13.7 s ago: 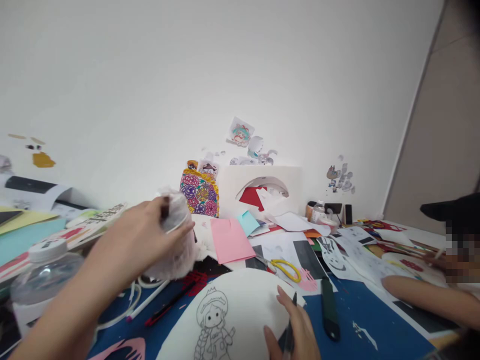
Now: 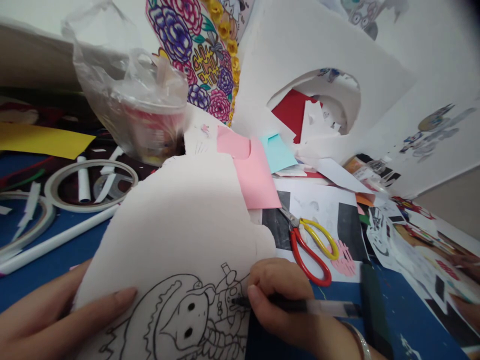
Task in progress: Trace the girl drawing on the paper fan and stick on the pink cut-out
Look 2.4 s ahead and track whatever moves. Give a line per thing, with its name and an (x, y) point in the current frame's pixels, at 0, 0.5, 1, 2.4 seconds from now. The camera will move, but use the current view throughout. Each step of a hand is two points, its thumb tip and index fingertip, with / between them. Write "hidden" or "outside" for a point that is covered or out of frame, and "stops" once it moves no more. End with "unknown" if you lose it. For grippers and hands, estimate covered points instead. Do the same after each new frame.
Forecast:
white paper fan with girl drawing: hidden hidden (185, 261) (200, 240)
black pen: (296, 305) (295, 305) (341, 256) (327, 260)
right hand: (248, 288)/(277, 311) (247, 289)/(272, 313) (315, 222)/(296, 224) (306, 228)/(302, 229)

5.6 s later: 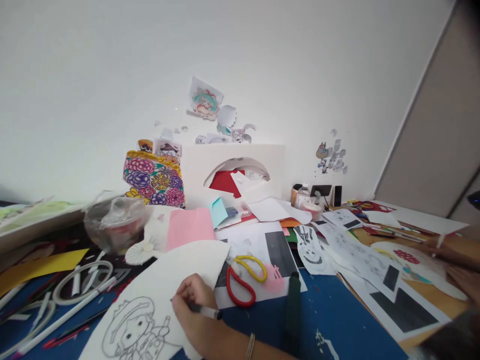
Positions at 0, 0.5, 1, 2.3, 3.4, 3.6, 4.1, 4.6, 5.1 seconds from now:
white paper fan with girl drawing: (165, 305) (165, 305) (165, 305) (160, 329) (159, 331) (159, 331) (159, 331) (158, 329) (163, 340)
black pen: (197, 308) (207, 298) (198, 311) (193, 334) (194, 329) (193, 330) (193, 331) (195, 326) (189, 338)
right hand: (178, 300)/(178, 297) (183, 289)/(184, 298) (173, 308)/(174, 309) (168, 335)/(182, 344) (170, 330)/(180, 348) (170, 332)/(182, 346) (170, 331)/(178, 351) (171, 328)/(183, 347) (164, 339)/(178, 357)

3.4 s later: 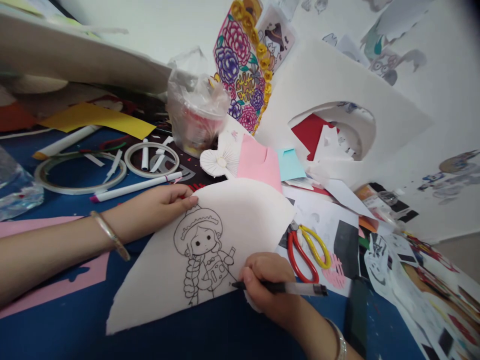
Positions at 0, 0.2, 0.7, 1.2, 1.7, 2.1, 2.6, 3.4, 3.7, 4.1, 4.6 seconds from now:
white paper fan with girl drawing: (217, 250) (217, 249) (218, 250) (218, 248) (222, 261) (221, 262) (221, 261) (221, 260) (221, 260) (221, 260) (224, 255)
black pen: (279, 287) (279, 288) (279, 290) (281, 285) (284, 302) (279, 312) (276, 312) (276, 311) (277, 309) (275, 308) (316, 258)
left hand: (203, 200)/(191, 210) (202, 200)/(191, 210) (200, 199)/(190, 210) (201, 200)/(189, 211) (207, 209)/(194, 218) (206, 211)/(194, 219) (206, 211)/(193, 219) (207, 211)/(194, 219) (207, 211)/(193, 219) (205, 210)/(193, 218) (204, 200)/(194, 213)
right hand: (245, 267)/(256, 294) (245, 269)/(261, 295) (247, 269)/(254, 296) (247, 266)/(260, 295) (247, 279)/(263, 310) (240, 295)/(263, 314) (236, 296)/(262, 314) (238, 293)/(266, 312) (237, 294)/(262, 313) (236, 293)/(261, 312) (292, 233)/(300, 260)

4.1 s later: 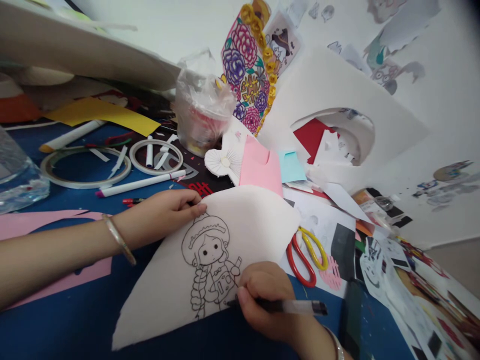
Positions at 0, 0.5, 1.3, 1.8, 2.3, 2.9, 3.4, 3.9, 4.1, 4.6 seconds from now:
white paper fan with girl drawing: (223, 258) (228, 257) (233, 300) (247, 281) (274, 296) outside hidden hidden hidden hidden
black pen: (277, 305) (317, 258) (307, 271) (318, 263) (337, 253) (328, 244) (365, 263) (333, 242) (327, 246) hidden
left hand: (209, 208)/(196, 216) (209, 199)/(198, 211) (219, 213)/(204, 226) (210, 223)/(222, 207) (207, 208)/(215, 188) (212, 211)/(218, 178) (182, 177)/(193, 153) (152, 187)/(166, 171) (191, 312)/(212, 269) unknown
right hand: (238, 290)/(263, 309) (294, 233)/(301, 259) (275, 248)/(281, 273) (293, 237)/(289, 263) (330, 219)/(316, 217) (328, 226)/(313, 218) (372, 234)/(355, 218) (339, 228)/(327, 216) (333, 231)/(321, 218) unknown

